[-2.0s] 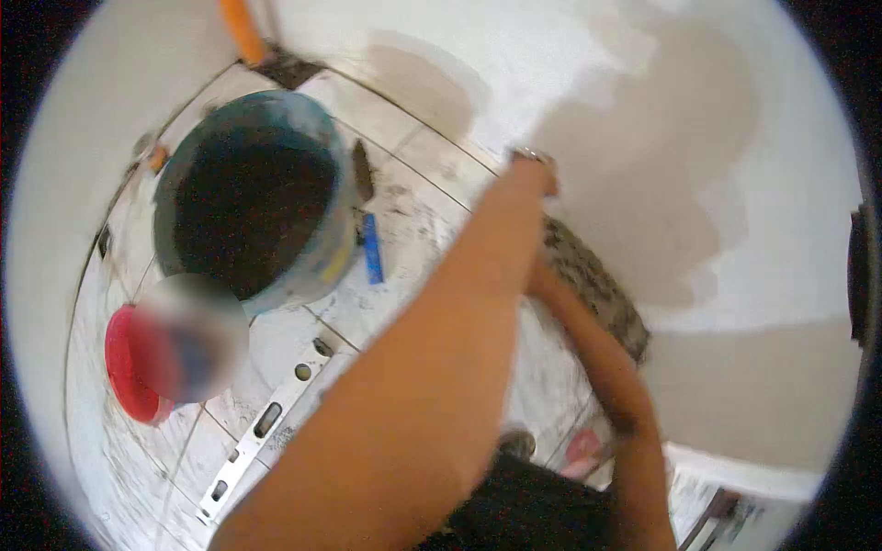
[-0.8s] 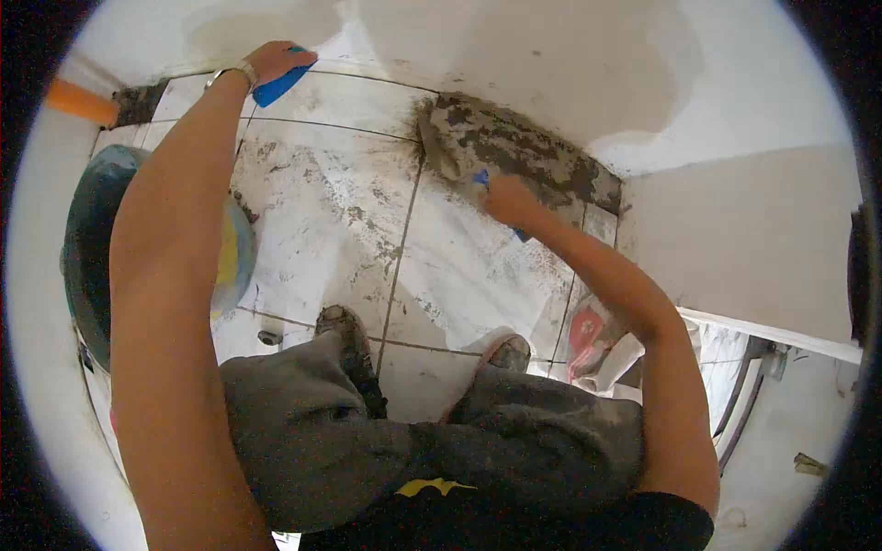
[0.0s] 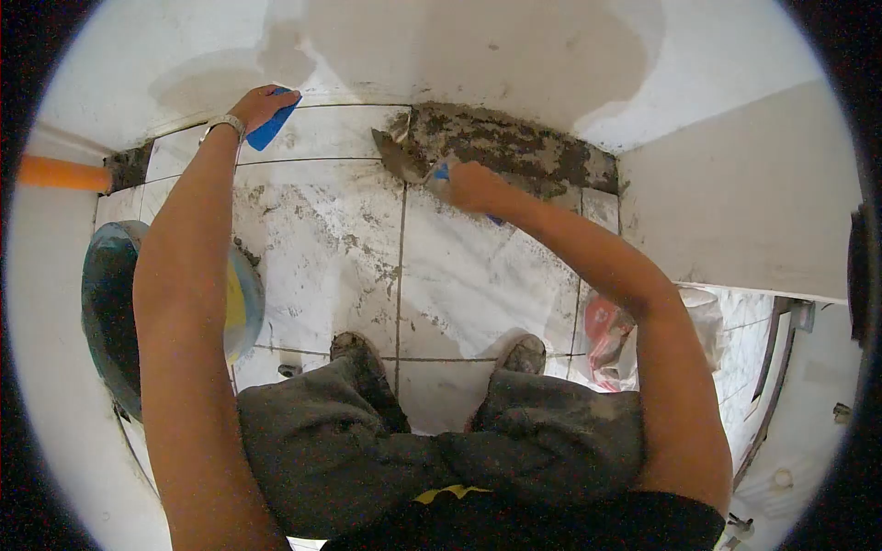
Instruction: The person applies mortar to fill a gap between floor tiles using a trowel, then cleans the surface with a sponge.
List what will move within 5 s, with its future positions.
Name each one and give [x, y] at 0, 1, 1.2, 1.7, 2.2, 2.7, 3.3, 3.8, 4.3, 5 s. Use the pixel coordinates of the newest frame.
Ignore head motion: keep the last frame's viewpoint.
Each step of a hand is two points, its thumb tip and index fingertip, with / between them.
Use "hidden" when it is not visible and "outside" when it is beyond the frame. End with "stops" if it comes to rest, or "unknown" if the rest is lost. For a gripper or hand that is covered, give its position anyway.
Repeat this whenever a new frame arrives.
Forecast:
blue-handled trowel: [427, 174] [445, 228] [491, 209] [540, 199] [536, 226] [571, 218] [452, 230] [537, 249] [597, 238] [615, 234]
blue sponge: [273, 120] [273, 118] [257, 123] [242, 135] [249, 131] [250, 135] [272, 124] [250, 140] [257, 134] [244, 140]
left hand: [300, 94]/[289, 102] [302, 94]/[288, 102] [284, 94]/[274, 102] [269, 107]/[261, 118] [275, 101]/[270, 109] [273, 106]/[268, 118] [301, 96]/[291, 106] [270, 110]/[268, 119] [283, 106]/[277, 117] [268, 111]/[265, 118]
right hand: [447, 183]/[460, 178] [460, 239]/[476, 234] [493, 226]/[506, 219] [540, 219]/[553, 209] [541, 246]/[552, 238] [575, 235]/[585, 230] [480, 234]/[487, 221] [551, 261]/[561, 250] [598, 247]/[611, 245] [611, 250]/[623, 245]

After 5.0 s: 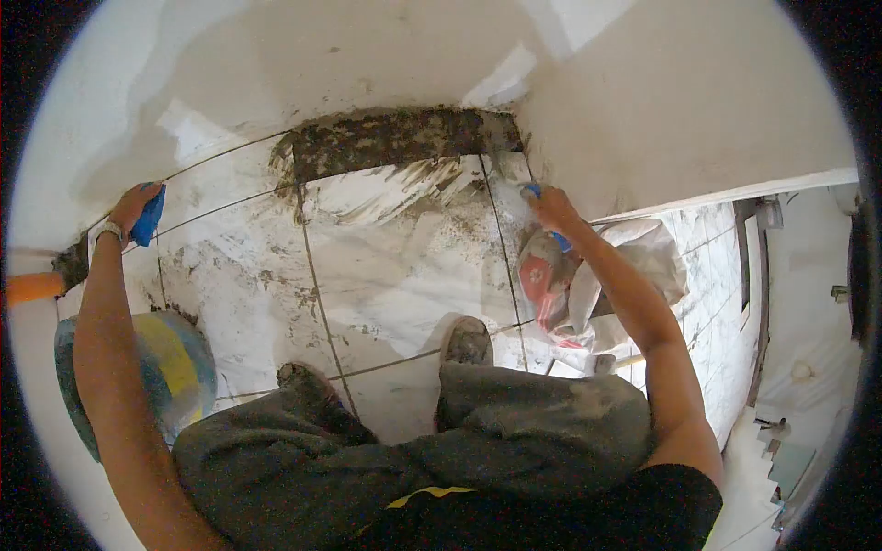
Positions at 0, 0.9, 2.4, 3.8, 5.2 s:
blue-handled trowel: [521, 190] [516, 195] [495, 211] [464, 204] [319, 120]
blue sponge: [147, 215] [152, 214] [145, 225] [151, 216] [159, 193]
left hand: [158, 182]/[160, 188] [164, 181]/[165, 189] [152, 192]/[157, 199] [159, 185]/[158, 191] [174, 155]/[174, 165]
right hand: [523, 208]/[537, 199] [514, 205]/[527, 210] [480, 215]/[483, 221] [448, 213]/[454, 216] [347, 124]/[343, 115]

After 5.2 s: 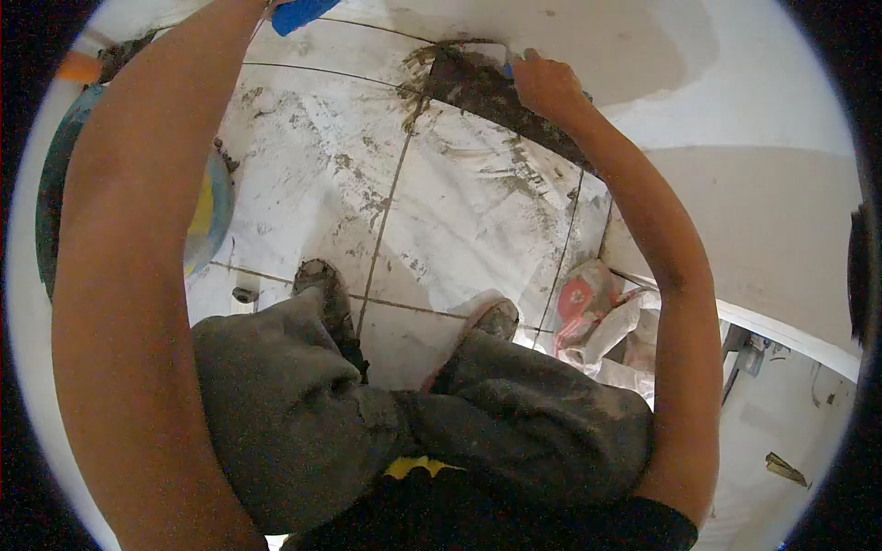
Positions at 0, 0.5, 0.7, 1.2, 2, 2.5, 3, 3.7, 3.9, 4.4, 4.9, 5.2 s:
blue-handled trowel: [502, 56] [553, 83] [582, 99] [596, 110] [653, 150] [651, 148] [661, 150] [574, 275] [573, 278] [565, 277] [578, 259] [565, 267]
blue sponge: [303, 11] [273, 22] [267, 24] [283, 11] [276, 22] [285, 21] [285, 21] [79, 224] [71, 222] [49, 215] hidden outside
left hand: outside outside [305, 0]/[299, 10] outside/[311, 0] outside/[304, 7] outside/[313, 7] outside/[314, 9] [97, 175]/[92, 161] [105, 221]/[100, 215] [91, 257]/[92, 259] unknown
right hand: [526, 78]/[525, 67] [573, 104]/[572, 92] [595, 121]/[595, 105] [611, 128]/[610, 115] [659, 171]/[660, 161] [655, 163]/[656, 158] [663, 168]/[666, 164] [563, 283]/[575, 272] [564, 295]/[576, 289] [554, 291]/[566, 287] [568, 268]/[576, 267] [554, 278]/[561, 275]

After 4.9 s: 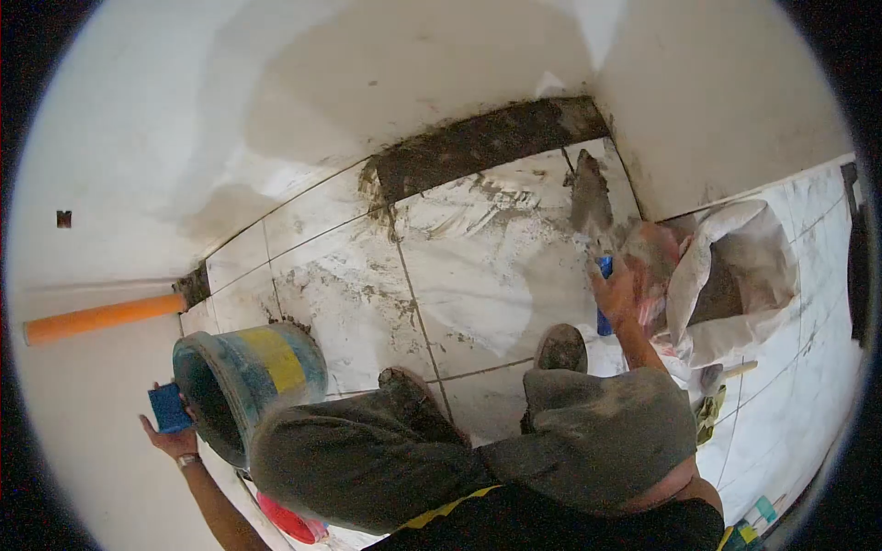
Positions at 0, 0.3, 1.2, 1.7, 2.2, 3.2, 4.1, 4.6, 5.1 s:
blue-handled trowel: [599, 245] [593, 259] [586, 262] [583, 262] [583, 262] [584, 260] [581, 262] [589, 278] [585, 281]
blue sponge: [170, 409] [223, 255] [381, 168] [490, 94] [400, 162] [430, 162] [490, 98] [385, 169] [475, 89]
left hand: [147, 408]/[158, 384] [215, 236]/[232, 220] [387, 178]/[390, 153] [495, 112]/[490, 88] [405, 172]/[410, 151] [430, 171]/[433, 151] [493, 99]/[488, 91] [393, 163]/[386, 157] [493, 84]/[478, 78]
right hand: [590, 264]/[606, 253] [587, 280]/[600, 269] [584, 281]/[595, 273] [586, 283]/[598, 272] [585, 283]/[597, 274] [587, 282]/[598, 273] [584, 285]/[596, 278] [585, 300]/[597, 292] [583, 303]/[596, 295]

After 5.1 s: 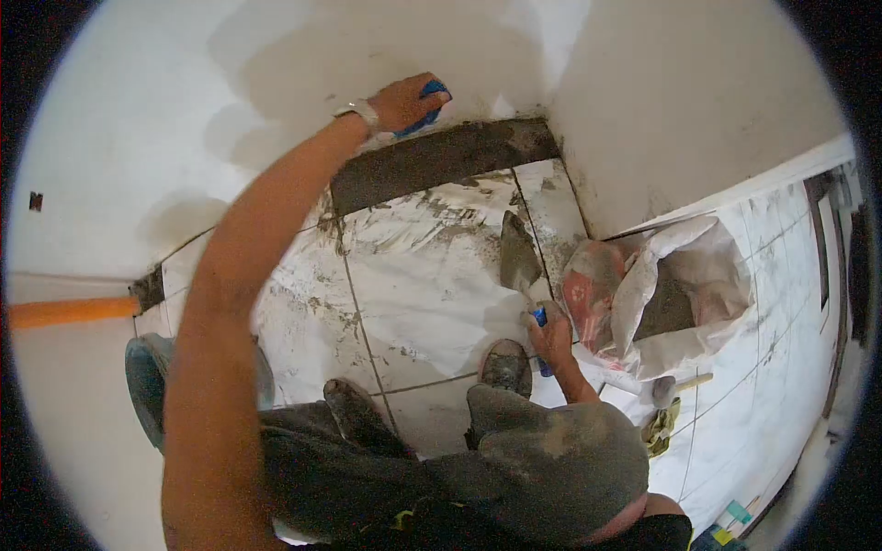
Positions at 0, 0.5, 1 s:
blue sponge: [426, 106] [132, 373] hidden
left hand: [443, 101]/[430, 96] [120, 344]/[111, 336] unknown

